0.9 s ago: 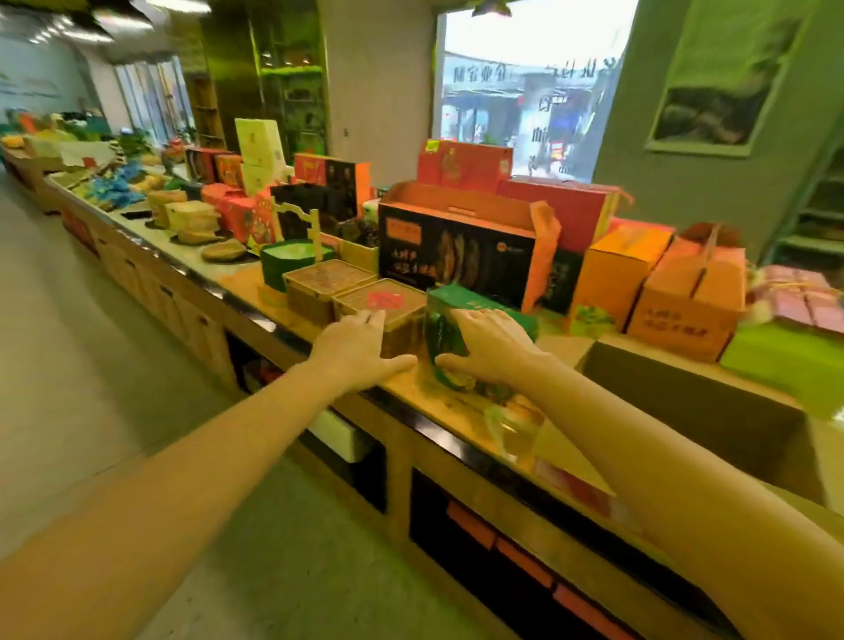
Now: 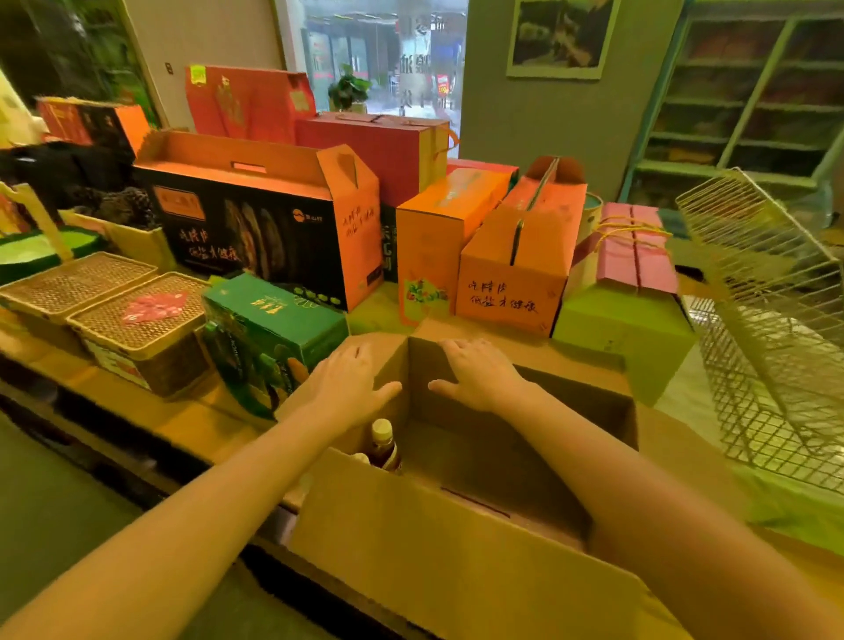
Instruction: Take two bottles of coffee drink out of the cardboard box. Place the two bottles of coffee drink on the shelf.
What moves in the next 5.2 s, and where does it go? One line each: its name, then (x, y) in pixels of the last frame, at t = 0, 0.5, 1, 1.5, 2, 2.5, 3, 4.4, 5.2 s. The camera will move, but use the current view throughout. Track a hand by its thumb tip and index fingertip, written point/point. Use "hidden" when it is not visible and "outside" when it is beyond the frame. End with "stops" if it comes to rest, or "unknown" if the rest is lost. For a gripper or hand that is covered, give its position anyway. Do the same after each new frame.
brown Nescafe coffee bottle: (360, 461) (372, 468) (383, 474) (372, 473) (400, 433) (329, 389) hidden hidden hidden
brown Nescafe coffee bottle: (384, 450) (384, 451) (383, 452) (372, 460) (400, 416) (343, 342) hidden hidden hidden
left hand: (403, 374)/(371, 332) (422, 399)/(373, 386) (394, 464)/(355, 491) (374, 463)/(349, 482) (392, 421)/(374, 427) (297, 344)/(258, 356) unknown
right hand: (426, 380)/(436, 336) (425, 410)/(408, 373) (390, 448)/(376, 417) (379, 456)/(371, 439) (397, 413)/(391, 396) (300, 325)/(292, 303) unknown

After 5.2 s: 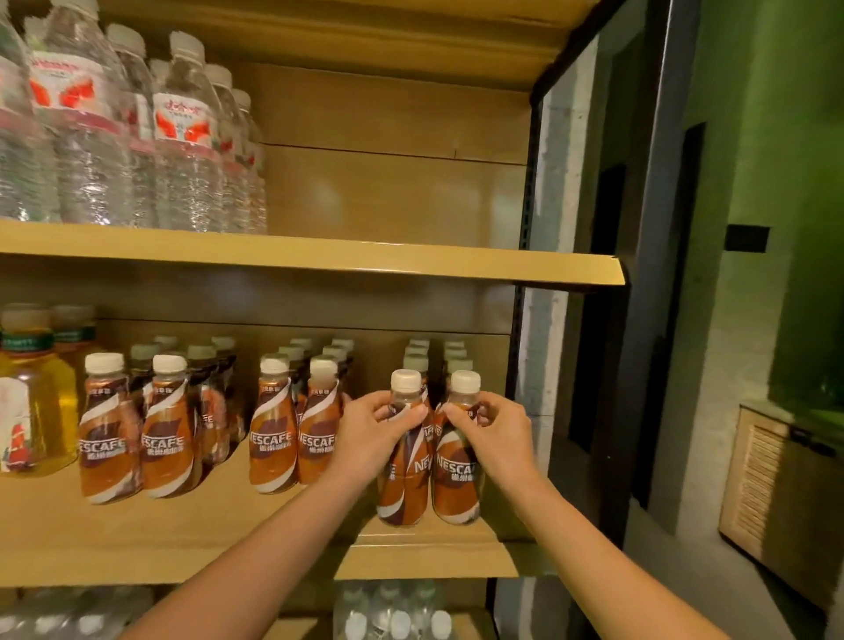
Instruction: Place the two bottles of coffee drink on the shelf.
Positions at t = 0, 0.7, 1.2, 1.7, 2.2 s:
left hand: (423, 407)/(412, 391) (413, 430)/(392, 396) (416, 503)/(403, 451) (434, 491)/(394, 466) (434, 487)/(394, 467)
right hand: (446, 406)/(454, 395) (454, 425)/(478, 400) (433, 487)/(464, 445) (433, 486)/(465, 447) (434, 486)/(464, 475)

